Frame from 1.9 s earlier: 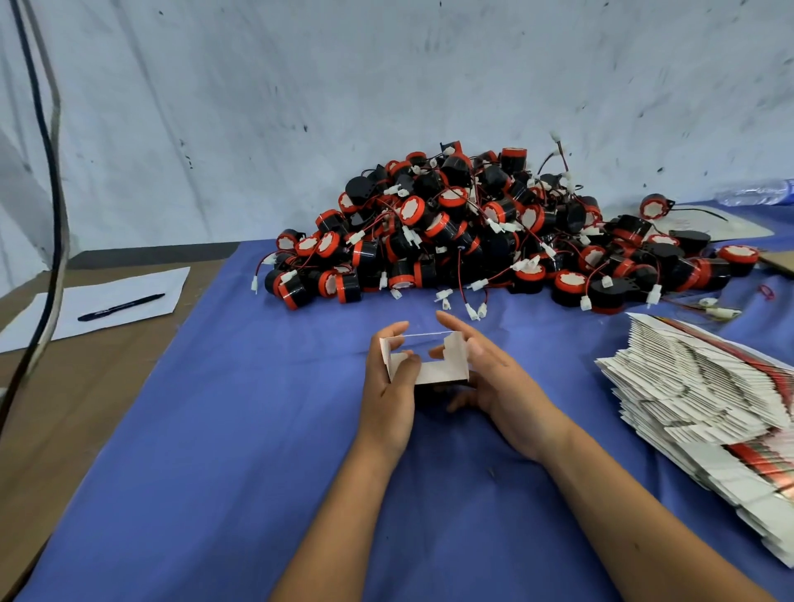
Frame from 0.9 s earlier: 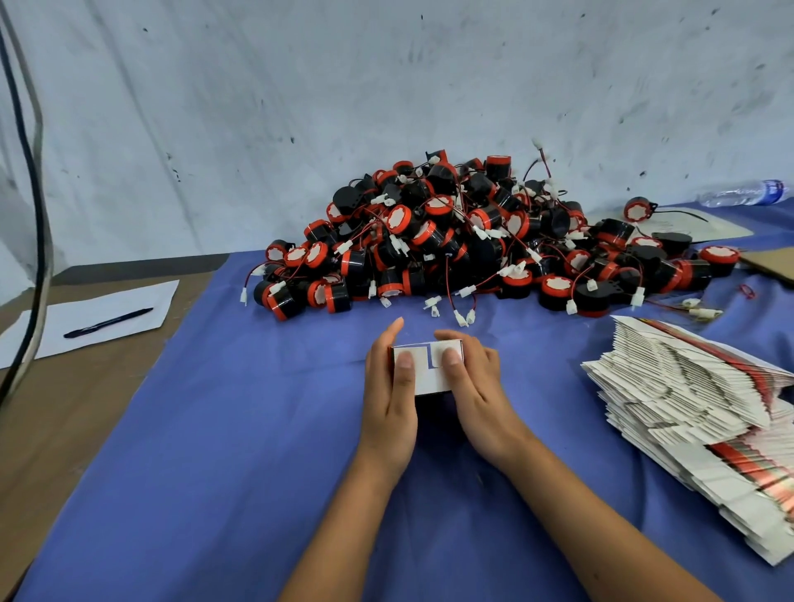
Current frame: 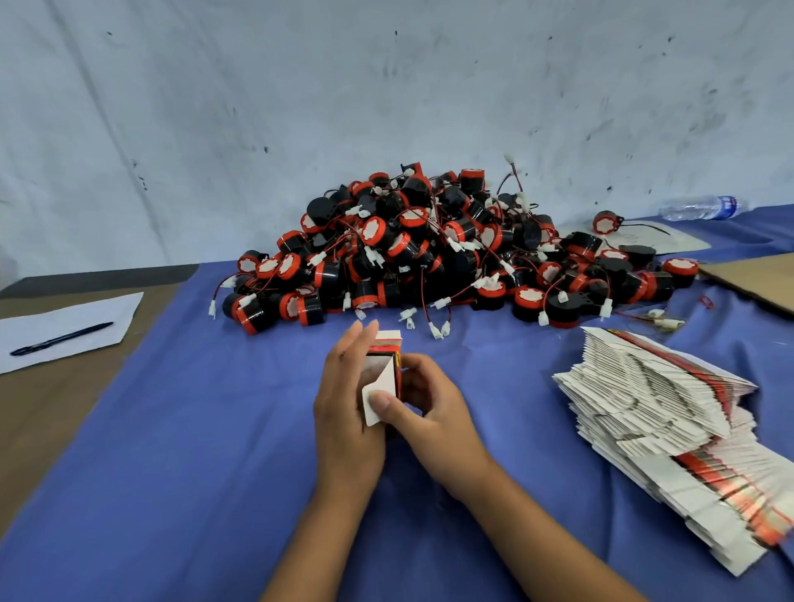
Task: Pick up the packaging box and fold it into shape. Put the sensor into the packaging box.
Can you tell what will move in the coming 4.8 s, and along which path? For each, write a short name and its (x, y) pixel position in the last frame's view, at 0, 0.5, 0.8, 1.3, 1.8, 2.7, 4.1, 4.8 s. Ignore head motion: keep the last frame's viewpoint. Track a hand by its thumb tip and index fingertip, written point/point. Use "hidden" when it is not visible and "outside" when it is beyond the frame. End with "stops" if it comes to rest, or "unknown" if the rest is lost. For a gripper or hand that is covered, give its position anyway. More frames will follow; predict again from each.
small red and white packaging box: (382, 379) (414, 381) (410, 377) (399, 375) (403, 370) (382, 414) (369, 386) (381, 385)
round black and red wired sensor: (564, 309) (564, 309) (564, 309) (564, 309) (565, 306) (347, 345) (363, 406) (374, 388)
left hand: (390, 379)/(377, 325) (381, 370)/(390, 336) (383, 364)/(387, 333) (392, 369)/(376, 354) (378, 368)/(372, 365) (338, 393)/(348, 389) (349, 373)/(368, 381) (378, 382)/(374, 377)
right hand: (371, 391)/(380, 365) (403, 375)/(404, 359) (400, 373)/(399, 358) (390, 423)/(383, 403) (558, 324)/(575, 294) (367, 344)/(347, 368) (392, 388)/(375, 389) (413, 368)/(403, 379)

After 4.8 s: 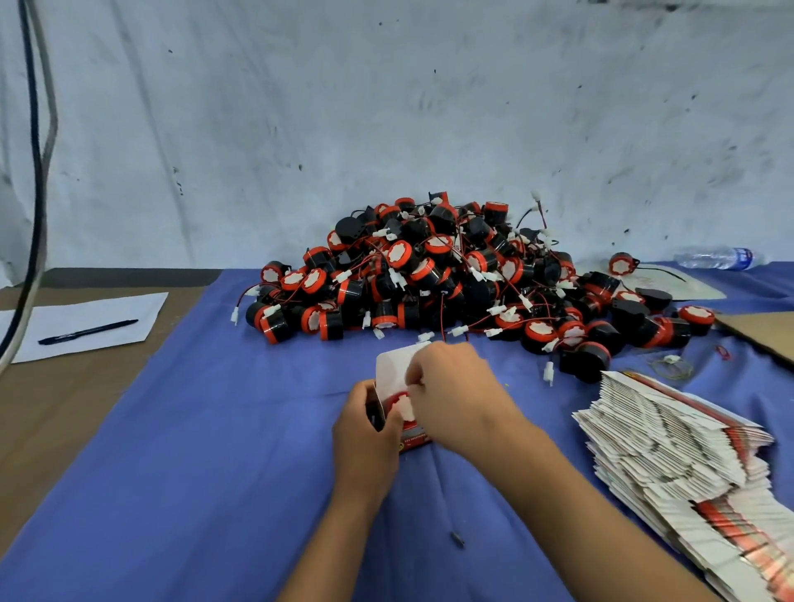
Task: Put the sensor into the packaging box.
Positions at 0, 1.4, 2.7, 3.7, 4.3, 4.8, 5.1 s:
small red and white packaging box: (401, 407) (417, 415) (421, 432) (413, 432) (414, 437) (413, 431) (413, 429)
round black and red wired sensor: (403, 411) hidden (422, 438) (418, 438) hidden hidden hidden
left hand: (398, 404)/(395, 399) (411, 418)/(415, 419) (401, 410)/(409, 400) (387, 419)/(401, 390) (383, 432)/(410, 410) (407, 453)/(405, 431) (404, 452)/(409, 418)
right hand: (437, 394)/(428, 404) (402, 391)/(391, 401) (431, 408)/(426, 387) (433, 407)/(418, 393) (441, 422)/(418, 412) (409, 442)/(420, 423) (411, 446)/(411, 416)

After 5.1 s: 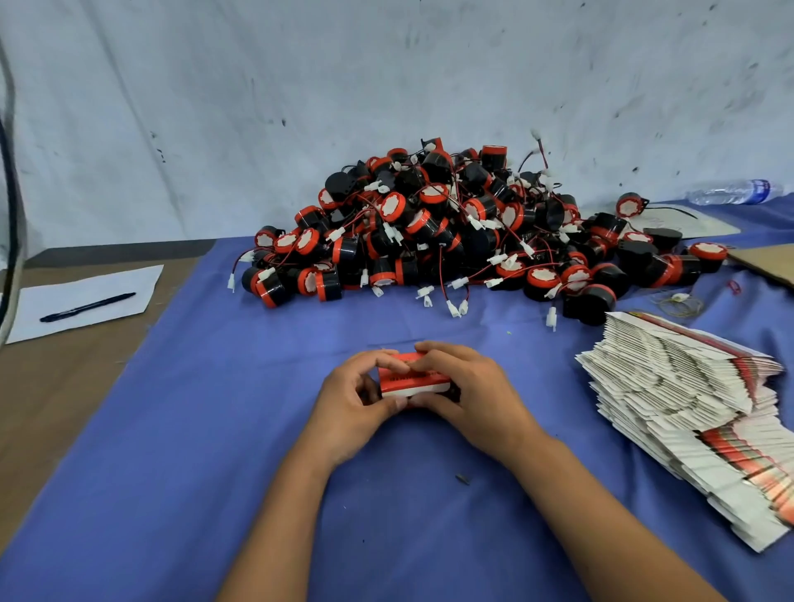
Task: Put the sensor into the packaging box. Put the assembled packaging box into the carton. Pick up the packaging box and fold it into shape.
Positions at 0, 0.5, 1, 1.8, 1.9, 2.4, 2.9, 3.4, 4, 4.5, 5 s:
small red and white packaging box: hidden hidden hidden hidden hidden hidden hidden hidden (655, 331) (528, 261) (375, 348)
left hand: (406, 401)/(409, 368) (425, 406)/(406, 345) (408, 384)/(401, 359) (397, 377)/(402, 364) (407, 382)/(405, 368) (412, 387)/(402, 376) outside outside (640, 371)/(664, 359) (528, 288)/(517, 304) (403, 377)/(409, 350)
right hand: (412, 396)/(411, 366) (427, 370)/(403, 338) (431, 377)/(416, 359) (434, 372)/(425, 360) (433, 378)/(424, 361) (439, 405)/(422, 376) unknown

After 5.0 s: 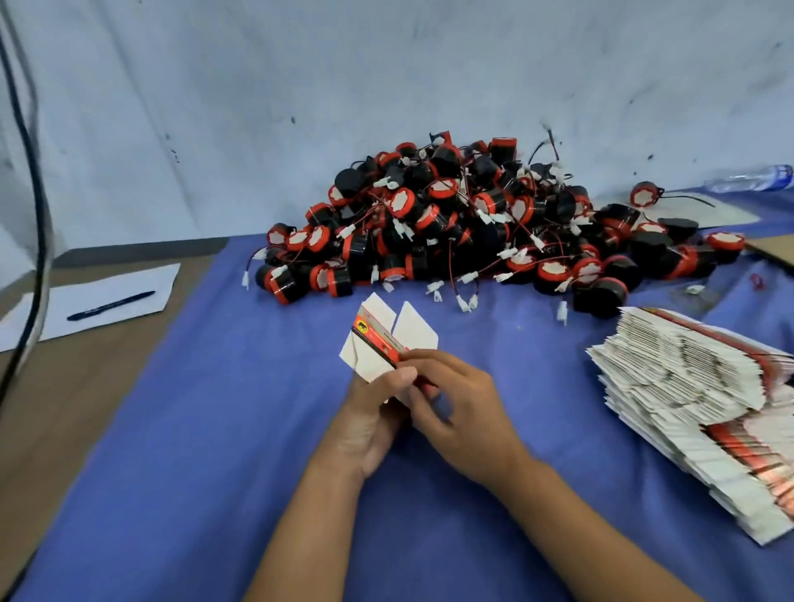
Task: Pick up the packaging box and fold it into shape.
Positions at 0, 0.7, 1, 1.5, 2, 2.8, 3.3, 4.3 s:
small red and white packaging box: (386, 344) (419, 354) (428, 357) (427, 371) (428, 377) (399, 373) (394, 380) (410, 361)
left hand: (413, 371)/(419, 345) (418, 387)/(436, 345) (424, 386)/(436, 348) (428, 391)/(441, 353) (444, 396)/(460, 369) (397, 360)/(405, 345) (379, 356)/(385, 357) (409, 330)/(412, 326)
right hand: (410, 380)/(400, 360) (420, 359)/(442, 334) (426, 355)/(458, 359) (443, 345)/(445, 383) (446, 358)/(423, 366) (386, 418)/(398, 380) (380, 423)/(389, 390) (417, 363)/(403, 360)

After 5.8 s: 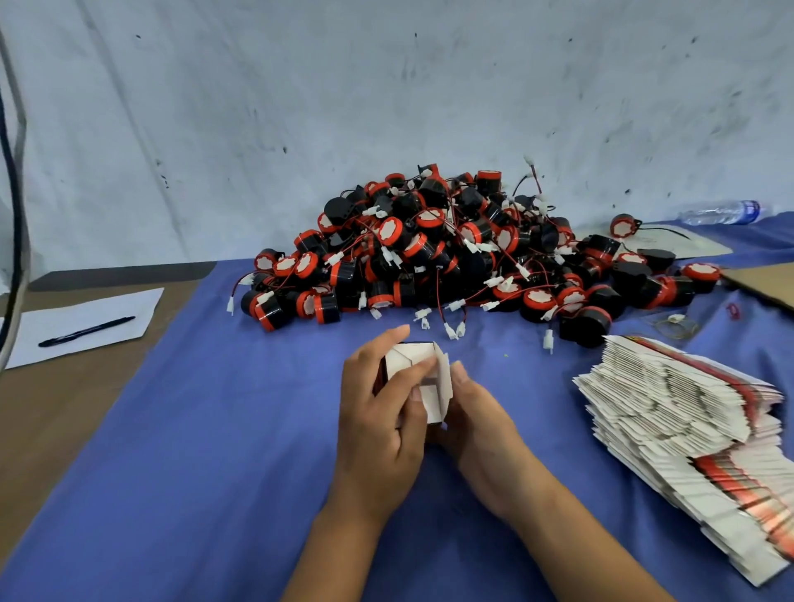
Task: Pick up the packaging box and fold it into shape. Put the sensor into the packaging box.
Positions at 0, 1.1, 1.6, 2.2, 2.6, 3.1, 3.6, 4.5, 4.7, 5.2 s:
small red and white packaging box: (419, 381) (424, 406) (419, 414) (429, 387) (405, 399) (380, 400) (353, 396) (381, 402) (382, 394) (396, 398)
round black and red wired sensor: (587, 326) (587, 326) (587, 326) (587, 326) (587, 326) (515, 366) (449, 403) (386, 395) (381, 418) (398, 404)
left hand: (407, 380)/(427, 354) (395, 373)/(410, 350) (388, 365)/(419, 356) (370, 369)/(397, 362) (363, 378)/(377, 383) (337, 387)/(350, 380) (310, 396)/(321, 385) (343, 380)/(362, 389) (364, 385)/(374, 378) (372, 395)/(377, 380)
right hand: (451, 361)/(407, 362) (424, 404)/(422, 378) (416, 421)/(409, 386) (423, 430)/(424, 413) (486, 343)/(462, 337) (525, 339)/(523, 328) (461, 389)/(408, 379) (397, 395)/(383, 386) (403, 422)/(385, 419) (411, 359)/(420, 345)

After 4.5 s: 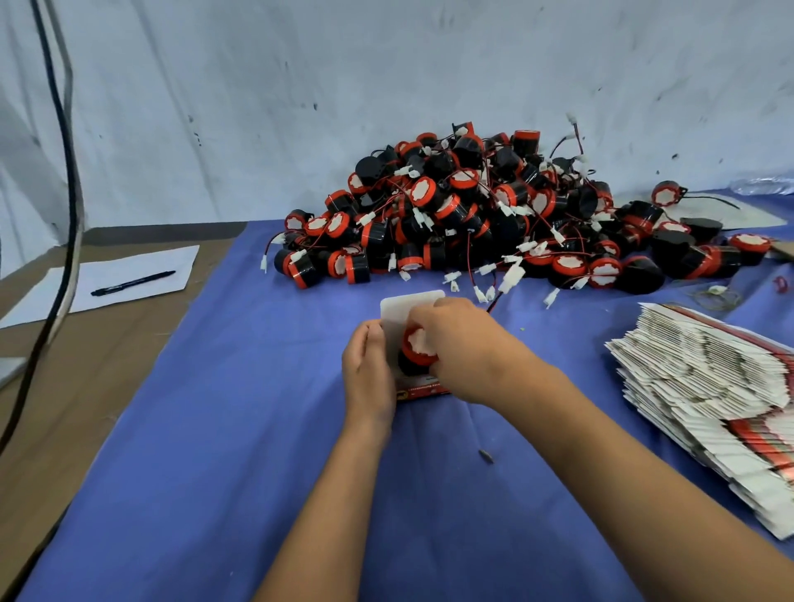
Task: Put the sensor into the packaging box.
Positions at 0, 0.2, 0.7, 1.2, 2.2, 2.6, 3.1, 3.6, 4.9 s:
small red and white packaging box: (413, 356) (415, 348) (428, 353) (424, 349) (432, 344) (447, 344) (449, 346) (460, 361) (445, 373)
round black and red wired sensor: (419, 349) (413, 371) (429, 359) (431, 359) hidden hidden hidden (457, 363) hidden
left hand: (377, 334)/(395, 343) (397, 340)/(407, 333) (404, 349)/(409, 335) (416, 351)/(421, 347) (408, 349)/(403, 366) (465, 382)/(440, 353) (454, 383)/(437, 353) (452, 387)/(435, 353) (442, 392)/(439, 343)
right hand: (430, 349)/(417, 340) (435, 374)/(417, 372) (445, 315)/(454, 302) (461, 367)/(443, 352) (387, 330)/(418, 369) (425, 325)/(427, 346) (432, 364)/(437, 379) (472, 338)/(466, 337) (453, 363)/(452, 343)

